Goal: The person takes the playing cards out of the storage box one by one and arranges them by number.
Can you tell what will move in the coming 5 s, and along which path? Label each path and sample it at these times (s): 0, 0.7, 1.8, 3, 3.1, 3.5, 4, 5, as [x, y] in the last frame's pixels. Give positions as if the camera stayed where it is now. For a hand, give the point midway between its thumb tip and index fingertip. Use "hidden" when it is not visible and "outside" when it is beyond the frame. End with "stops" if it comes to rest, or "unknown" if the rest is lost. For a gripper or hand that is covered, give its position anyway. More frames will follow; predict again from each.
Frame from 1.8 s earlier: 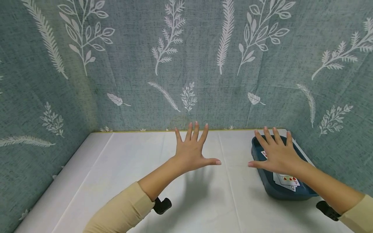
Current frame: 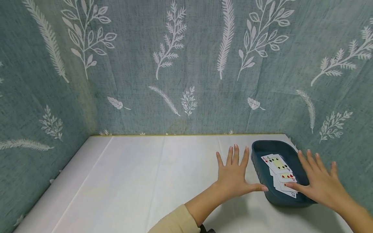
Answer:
dark teal plastic storage box: [283, 172] [283, 172] [286, 171] [280, 168] [278, 168] [275, 168] [268, 166] [252, 163]
four of spades card: [278, 164] [278, 164] [279, 162] [272, 160] [272, 160] [269, 160] [263, 158] [249, 156]
four of diamonds card: [269, 161] [269, 161] [270, 160] [264, 158] [263, 157] [261, 157] [254, 155] [241, 153]
four of hearts card: [283, 176] [283, 176] [285, 176] [278, 173] [278, 173] [275, 173] [268, 171] [253, 168]
left hand: [252, 166] [260, 171] [266, 178] [257, 173] [257, 173] [253, 173] [245, 171] [230, 169]
right hand: [287, 165] [299, 172] [302, 176] [294, 174] [293, 174] [288, 174] [281, 172] [266, 170]

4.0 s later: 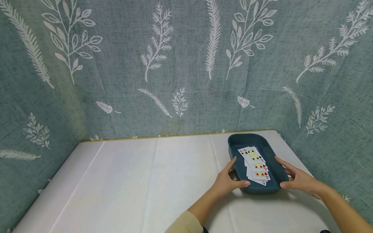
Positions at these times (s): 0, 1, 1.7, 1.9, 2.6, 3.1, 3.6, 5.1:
dark teal plastic storage box: [256, 163] [242, 161] [233, 162] [230, 162] [222, 163] [216, 164] [212, 165] [210, 166]
four of spades card: [253, 155] [240, 153] [232, 154] [229, 154] [221, 155] [217, 155] [213, 157] [211, 157]
four of diamonds card: [245, 153] [232, 152] [223, 153] [221, 153] [213, 154] [208, 154] [205, 156] [203, 156]
four of hearts card: [258, 167] [244, 165] [235, 166] [232, 165] [225, 166] [219, 168] [215, 168] [213, 169]
left hand: [237, 168] [222, 167] [213, 168] [210, 169] [202, 170] [195, 171] [190, 172] [182, 159]
right hand: [271, 168] [257, 166] [248, 166] [245, 167] [236, 168] [229, 169] [225, 170] [224, 171]

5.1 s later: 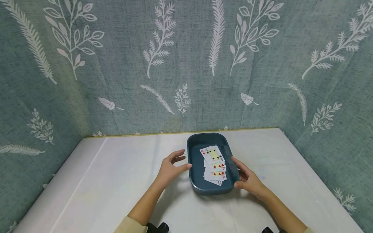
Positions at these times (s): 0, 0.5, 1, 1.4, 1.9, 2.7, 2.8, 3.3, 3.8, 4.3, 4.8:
four of spades card: [213, 154] [213, 154] [213, 154] [213, 154] [215, 154] [214, 156] [215, 156] [214, 156] [214, 156] [214, 152] [203, 142]
left hand: [184, 157] [191, 145] [200, 143] [206, 147] [209, 153] [207, 157] [207, 158] [205, 156] [208, 154] [206, 149] [195, 140]

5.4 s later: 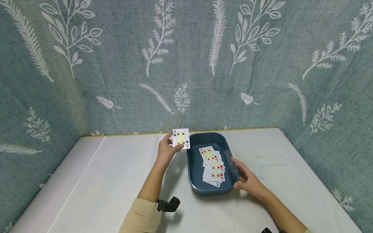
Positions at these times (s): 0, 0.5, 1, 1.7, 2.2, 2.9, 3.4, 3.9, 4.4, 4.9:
four of spades card: [181, 138] [171, 141] [175, 149] [177, 150] [177, 151] stops
left hand: [173, 138] [163, 141] [166, 147] [170, 150] [170, 151] [182, 138] [201, 142] [206, 150] [204, 156] [205, 149]

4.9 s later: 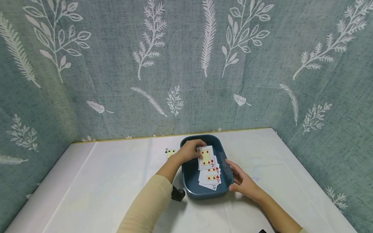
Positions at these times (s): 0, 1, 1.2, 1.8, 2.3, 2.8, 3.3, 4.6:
four of diamonds card: [206, 157] [196, 151] [191, 149] [173, 146] [160, 150] [153, 154] stops
left hand: [200, 151] [189, 142] [184, 140] [166, 138] [154, 141] [148, 145] [148, 147] [147, 149]

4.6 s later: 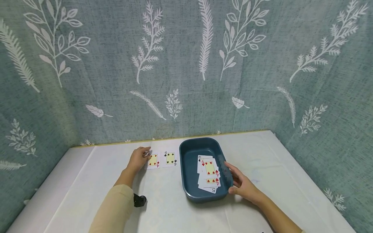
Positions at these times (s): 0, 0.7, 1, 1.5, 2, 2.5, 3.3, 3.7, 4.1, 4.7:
four of hearts card: [210, 168] [210, 168] [210, 168] [210, 168] [210, 168] [210, 168] [211, 168] [209, 168] [209, 165] [208, 159]
left hand: [146, 152] [155, 144] [164, 141] [179, 147] [195, 152] [206, 157] [207, 164] [205, 163] [203, 158] [204, 151]

